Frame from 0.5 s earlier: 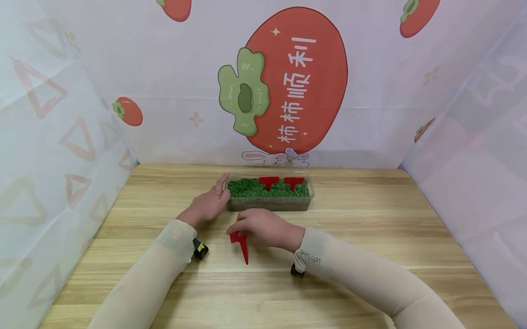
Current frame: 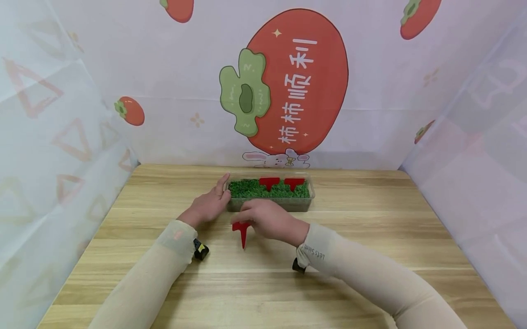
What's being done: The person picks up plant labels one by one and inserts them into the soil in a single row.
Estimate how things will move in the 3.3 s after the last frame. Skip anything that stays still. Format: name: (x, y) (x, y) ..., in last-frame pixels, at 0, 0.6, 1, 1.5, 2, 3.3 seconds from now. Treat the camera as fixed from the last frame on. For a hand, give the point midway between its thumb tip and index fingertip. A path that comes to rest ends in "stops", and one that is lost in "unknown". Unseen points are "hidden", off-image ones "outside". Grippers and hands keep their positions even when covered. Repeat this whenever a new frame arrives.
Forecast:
red T-shaped plant label: (242, 230) (246, 189) (246, 179) (246, 179) (244, 183) (243, 183)
right hand: (236, 223) (240, 183) (240, 173) (239, 175) stops

